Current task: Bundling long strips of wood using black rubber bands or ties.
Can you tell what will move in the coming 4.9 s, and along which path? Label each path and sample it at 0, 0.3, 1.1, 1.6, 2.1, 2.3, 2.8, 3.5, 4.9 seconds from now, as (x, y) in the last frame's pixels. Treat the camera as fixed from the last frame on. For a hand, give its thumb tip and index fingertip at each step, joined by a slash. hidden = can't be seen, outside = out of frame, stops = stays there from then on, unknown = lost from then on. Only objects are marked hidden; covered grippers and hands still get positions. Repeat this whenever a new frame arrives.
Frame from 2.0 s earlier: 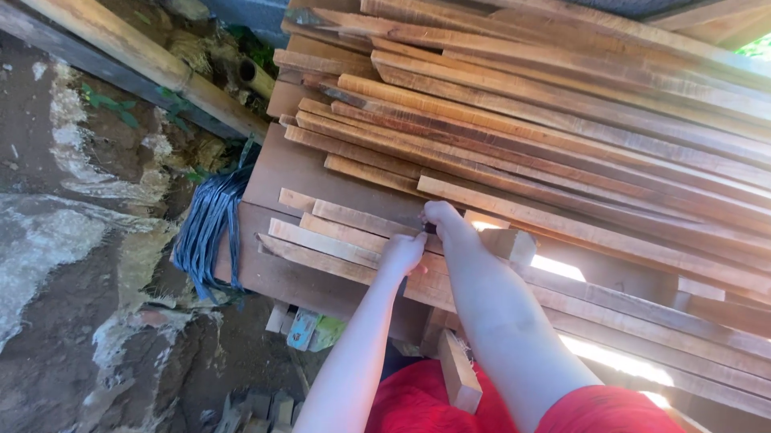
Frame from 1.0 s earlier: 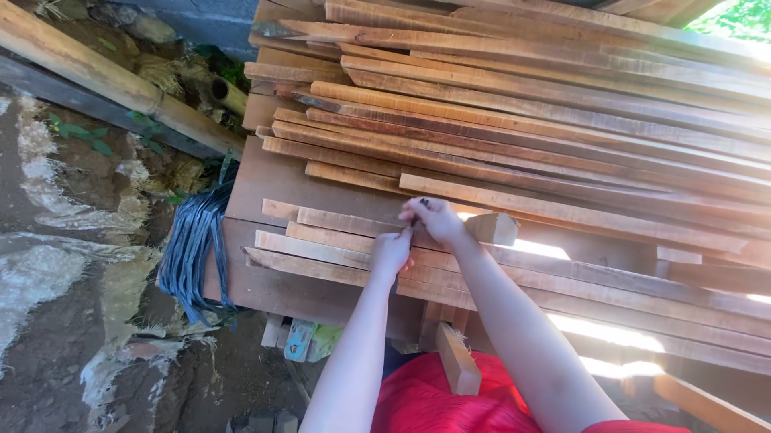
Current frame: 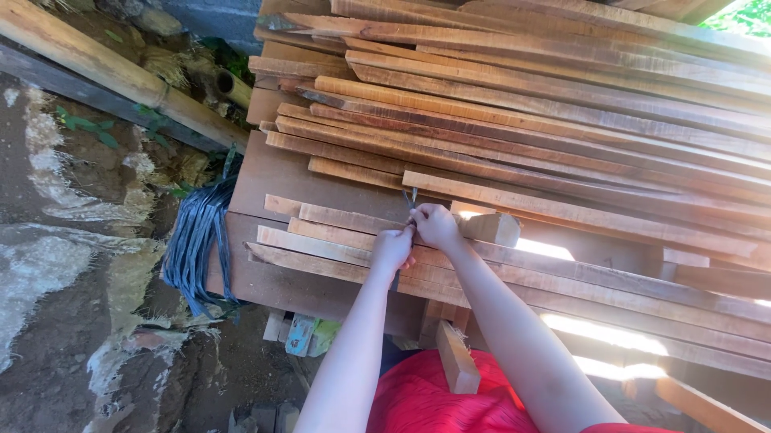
black rubber tie: (411, 220) (410, 218) (406, 219) (405, 218) (407, 220) (407, 228) (409, 214) (413, 245) (409, 227)
left hand: (411, 224)/(411, 246) (411, 226)/(411, 248) (411, 225)/(410, 245) (410, 225)/(409, 245) (409, 225)/(409, 246) (412, 227)/(408, 241) (408, 229)/(412, 251) (403, 273)/(405, 300) (401, 222)/(400, 213)

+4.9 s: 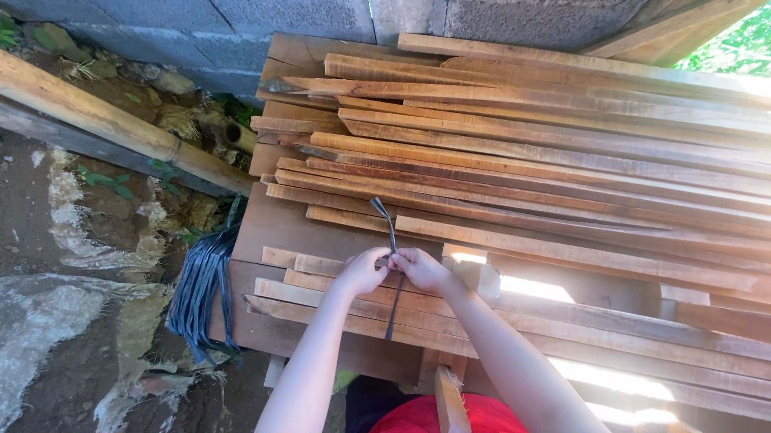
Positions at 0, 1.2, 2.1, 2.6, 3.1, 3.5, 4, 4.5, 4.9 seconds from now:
left hand: (388, 266)/(388, 257) (398, 259)/(394, 264) (399, 260)/(395, 261) (395, 258)/(393, 260) (397, 258)/(393, 261) (393, 261)/(390, 260) (388, 254)/(384, 257) (400, 259)/(394, 259) (407, 264)/(402, 264)
right hand: (392, 259)/(391, 269) (404, 263)/(400, 257) (403, 265)/(399, 258) (404, 262)/(405, 251) (392, 274)/(394, 257) (400, 267)/(408, 266) (406, 292)/(415, 292) (404, 246)/(402, 251) (405, 241)/(402, 254)

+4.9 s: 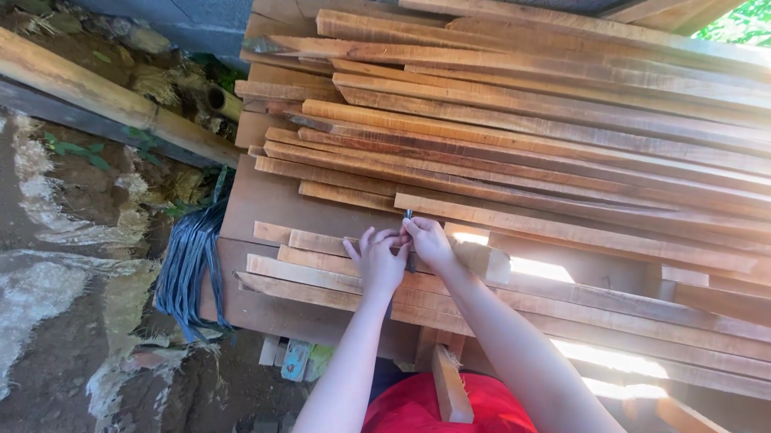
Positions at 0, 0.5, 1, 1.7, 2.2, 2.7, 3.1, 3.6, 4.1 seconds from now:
black rubber tie: (406, 247) (409, 253) (400, 258) (382, 277) stops
black rubber tie: hidden hidden hidden hidden (220, 282) (220, 282) (237, 270) (239, 270) (215, 277)
left hand: (407, 246)/(402, 245) (406, 247)/(402, 246) (363, 292)/(375, 295) (363, 295)/(309, 294) (351, 317)/(327, 290) (199, 315)/(202, 311) (183, 303)/(180, 296) (188, 300)/(184, 293) (195, 304)/(194, 298)
right hand: (405, 221)/(401, 234) (405, 213)/(403, 226) (380, 255)/(416, 262) (378, 267)/(375, 231) (346, 268)/(350, 255) (210, 299)/(220, 287) (229, 278)/(245, 279) (236, 279)/(243, 279) (217, 267)/(232, 257)

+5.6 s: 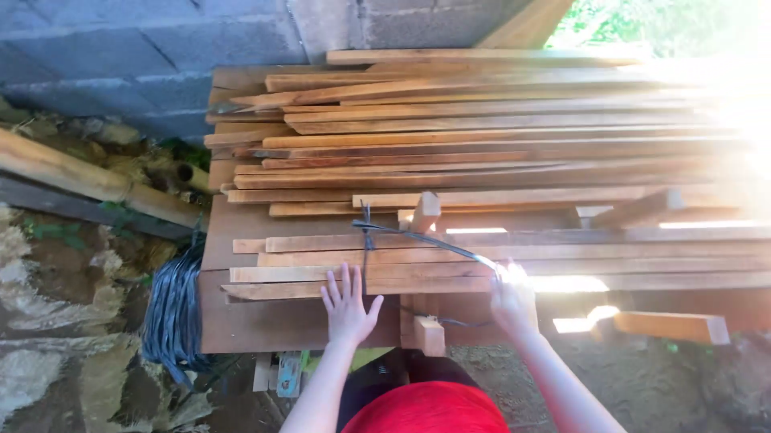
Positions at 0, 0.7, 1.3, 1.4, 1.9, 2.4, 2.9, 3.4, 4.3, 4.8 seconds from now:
black rubber tie: (464, 253) (466, 257) (553, 275) (555, 272) (542, 254) (549, 253) (566, 243) (581, 243) (595, 244) (586, 261)
left hand: (378, 297)/(353, 266) (372, 307)/(356, 262) (546, 303)/(525, 257) (548, 312)/(527, 251) (533, 298)/(516, 247) (540, 295)/(523, 242) (589, 253)/(562, 244) (584, 257)/(550, 265) (571, 302)/(575, 241) (588, 288)/(576, 259)
right hand: (495, 279)/(497, 268) (492, 290)/(494, 268) (564, 299)/(550, 302) (574, 304)/(565, 309) (557, 285)/(542, 303) (564, 281)/(547, 300) (573, 274)/(559, 290) (584, 281)/(555, 293) (591, 268)/(574, 288) (578, 292)/(568, 307)

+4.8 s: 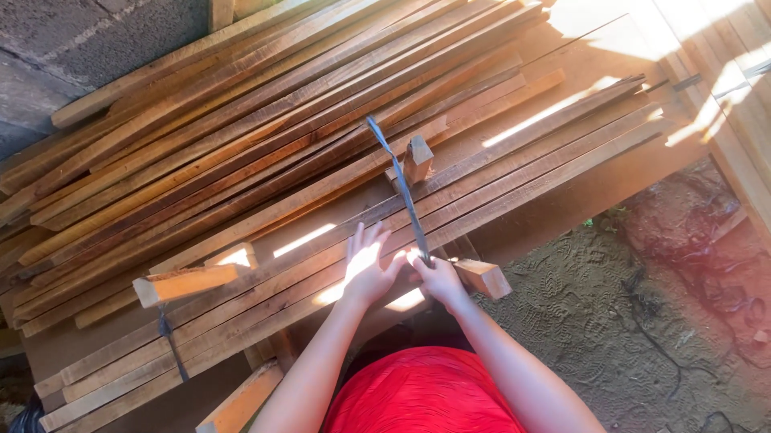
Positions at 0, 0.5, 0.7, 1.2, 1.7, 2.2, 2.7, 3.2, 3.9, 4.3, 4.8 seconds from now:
black rubber tie: (414, 219) (385, 233) (407, 243) (406, 301) (380, 255) (360, 220) (374, 203) (409, 251) (373, 199) (359, 200) (364, 214)
left hand: (404, 259)/(389, 232) (390, 249)/(394, 255) (406, 286)/(407, 283) (367, 292)/(369, 301) (341, 213)/(337, 214) (358, 219)/(353, 226) (368, 181)/(374, 188) (364, 207)/(369, 210) (357, 195)/(363, 199) (375, 210)/(382, 217) (373, 217)/(375, 217)
right hand: (414, 258)/(417, 273) (406, 279)/(409, 265) (404, 261)/(404, 255) (432, 307)/(430, 305) (410, 282)/(409, 281) (393, 290)/(390, 297) (419, 303)/(423, 306) (411, 227)/(393, 236) (373, 218)/(373, 218) (376, 223)/(374, 218) (376, 218)/(383, 215)

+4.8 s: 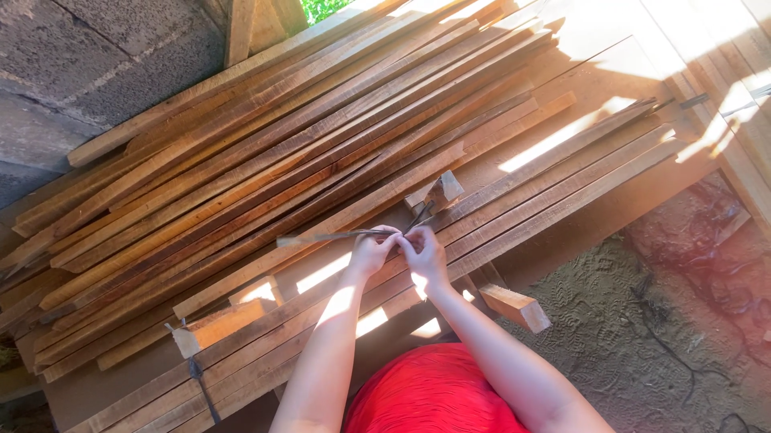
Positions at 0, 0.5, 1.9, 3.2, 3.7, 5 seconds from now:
black rubber tie: (388, 233) (391, 230) (387, 219) (387, 220) (396, 215) (405, 219)
left hand: (397, 236)/(398, 235) (398, 233)/(399, 238) (391, 220)/(398, 233) (385, 217)/(392, 227) (398, 221)/(404, 226) (411, 232)/(411, 236)
right hand: (403, 238)/(408, 234) (406, 252)/(408, 254) (401, 243)/(396, 235) (406, 258)/(404, 254) stops

